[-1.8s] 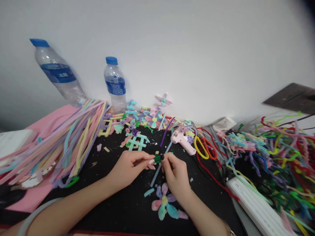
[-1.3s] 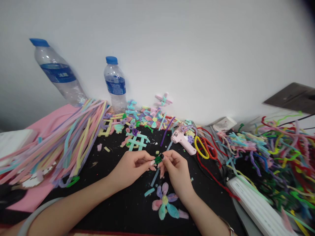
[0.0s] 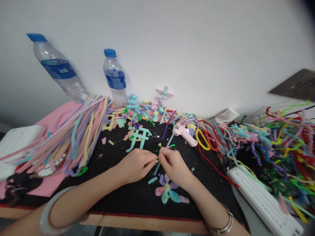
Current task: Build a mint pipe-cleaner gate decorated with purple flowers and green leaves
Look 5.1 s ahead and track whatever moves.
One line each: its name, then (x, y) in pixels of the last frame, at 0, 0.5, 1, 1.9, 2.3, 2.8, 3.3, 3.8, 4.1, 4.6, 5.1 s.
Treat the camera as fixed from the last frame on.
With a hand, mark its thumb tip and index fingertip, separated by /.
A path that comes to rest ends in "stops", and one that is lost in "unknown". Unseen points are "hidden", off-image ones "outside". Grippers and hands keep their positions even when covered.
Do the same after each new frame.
dark green pipe-cleaner leaf: (156, 166) (156, 174) (156, 172) (157, 169) (158, 163) (158, 158) (161, 158) (155, 145) (154, 142) (151, 137) (149, 135)
yellow and red scissors: (202, 135) (202, 135) (202, 135) (202, 135) (202, 135) (202, 135) (202, 135) (201, 134) (202, 134) (226, 125) (173, 147)
left hand: (156, 160)/(152, 168) (159, 178)/(152, 189) (157, 159)/(154, 165) (162, 171)/(156, 179) (158, 161)/(156, 167) (160, 166)/(157, 176) (162, 165)/(159, 173) (155, 140)/(160, 145) (155, 141)/(158, 143) (151, 140)/(153, 146) (147, 138)/(148, 148)
right hand: (160, 155)/(166, 164) (160, 171)/(164, 182) (162, 154)/(169, 162) (163, 165)/(163, 174) (162, 152)/(169, 162) (161, 158)/(167, 167) (167, 156)/(165, 163) (205, 140)/(207, 133) (205, 140)/(209, 135) (211, 133)/(215, 132) (175, 155)/(176, 149)

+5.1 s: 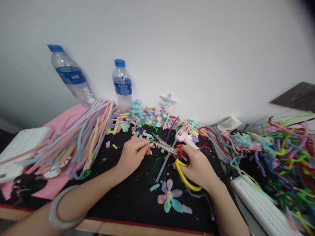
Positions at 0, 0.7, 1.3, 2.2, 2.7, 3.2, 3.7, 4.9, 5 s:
dark green pipe-cleaner leaf: (154, 140) (154, 142) (155, 143) (157, 144) (159, 148) (162, 154) stops
yellow and red scissors: (176, 153) (175, 156) (187, 146) (206, 143) (209, 144) (216, 146) stops
left hand: (151, 144)/(152, 154) (151, 145)/(151, 157) (153, 145)/(156, 150) (156, 146)/(155, 144) (154, 149)/(159, 146) (159, 155)/(160, 156) (158, 155)/(155, 165) (157, 152)/(152, 162) (157, 151)/(152, 161)
right hand: (178, 162)/(179, 155) (174, 164)/(181, 163) (183, 151)/(192, 156) (208, 150)/(205, 144) (211, 157)/(206, 156) (165, 157)/(165, 164) (165, 156)/(164, 162) (166, 155)/(167, 164) (166, 154)/(168, 164)

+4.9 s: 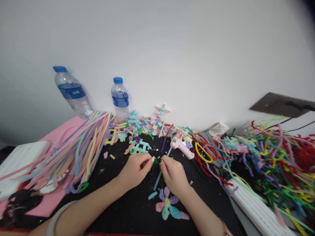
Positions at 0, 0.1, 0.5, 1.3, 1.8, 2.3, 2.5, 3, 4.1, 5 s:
dark green pipe-cleaner leaf: (157, 161) (157, 161) (151, 165) stops
pink hot glue gun: (181, 145) (181, 145) (180, 142) (190, 142) (181, 153) (179, 153) (179, 153) (178, 153) (179, 155) (177, 162)
mint pipe-cleaner gate with purple flower: (140, 147) (140, 147) (142, 150) (142, 148) (146, 154) (146, 155) (146, 155) (146, 155) (144, 163) (143, 165)
left hand: (153, 159)/(149, 170) (153, 159)/(149, 168) (138, 143)/(137, 146) (142, 145)/(136, 145) (148, 148)/(146, 145) (148, 149)/(148, 144) (149, 149)/(148, 145) (148, 149)/(148, 146) (148, 152)/(146, 156) (146, 167)/(143, 165)
right hand: (162, 161)/(163, 171) (162, 161)/(164, 170) (183, 150)/(182, 147) (186, 147)/(186, 141) (172, 158)/(170, 150) (172, 158)/(171, 157) (172, 158)/(170, 156) (172, 157)/(170, 155) (178, 161)/(172, 163) (175, 172)/(173, 173)

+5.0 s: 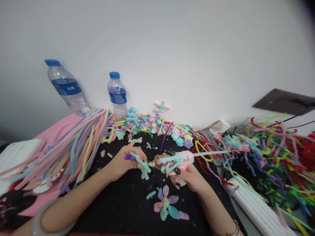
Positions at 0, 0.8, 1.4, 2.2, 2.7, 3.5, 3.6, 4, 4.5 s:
pink hot glue gun: (176, 162) (175, 163) (175, 162) (176, 163) (174, 163) (180, 163) (185, 156) (185, 139) (183, 143)
mint pipe-cleaner gate with purple flower: (141, 165) (142, 167) (141, 167) (142, 168) (141, 171) (140, 167) (139, 167) (133, 164) (126, 160)
left hand: (144, 166)/(141, 164) (144, 171)/(141, 168) (144, 170)/(140, 168) (144, 170)/(141, 167) (143, 171)/(140, 169) (141, 169)/(137, 166) (140, 168)/(137, 166) (136, 153)/(135, 156) (134, 146)/(131, 152)
right hand: (174, 172)/(172, 173) (174, 173)/(172, 174) (176, 172)/(172, 173) (177, 173)/(170, 171) (175, 173)/(169, 173) (184, 172)/(174, 169) (189, 163)/(179, 161) (187, 147)/(189, 137) (151, 165)/(149, 161)

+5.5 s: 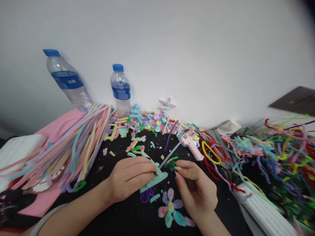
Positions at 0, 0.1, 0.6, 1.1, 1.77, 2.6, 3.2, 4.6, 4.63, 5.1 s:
dark green pipe-cleaner leaf: (171, 167) (170, 168) (167, 170) (166, 167) (163, 166) stops
mint pipe-cleaner gate with purple flower: (153, 178) (153, 178) (151, 173) (152, 173) (150, 171) (151, 169) (151, 168) (150, 174) stops
left hand: (150, 178)/(157, 179) (150, 178)/(157, 179) (149, 172)/(155, 173) (149, 172)/(155, 173) (151, 170)/(155, 171) (150, 166)/(153, 170) (150, 164)/(153, 170) (159, 167)/(151, 166) stops
right hand: (177, 174)/(177, 175) (177, 177)/(177, 179) (175, 181)/(174, 185) (175, 177)/(173, 181) (171, 177)/(170, 185) (170, 172)/(163, 168) (169, 169)/(163, 168) (166, 161)/(165, 165) stops

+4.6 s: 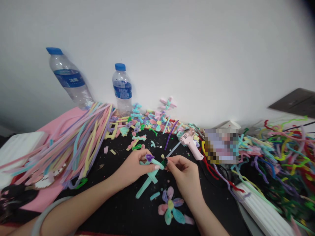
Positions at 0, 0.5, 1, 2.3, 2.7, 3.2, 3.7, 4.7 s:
dark green pipe-cleaner leaf: (164, 163) (163, 163) (163, 162) (161, 165) (163, 162) (164, 154) (164, 156) (163, 163)
left hand: (159, 165)/(151, 164) (158, 165)/(150, 165) (158, 165)/(151, 164) (158, 170)/(152, 165) (159, 168)/(155, 163) (156, 154)/(155, 158) (160, 161)/(157, 167) (161, 170)/(159, 173)
right hand: (166, 159)/(166, 163) (165, 160)/(164, 165) (165, 159)/(164, 161) (163, 166)/(165, 175) (164, 161)/(167, 172) (168, 158)/(168, 165) (166, 160)/(168, 170) (165, 162)/(167, 172)

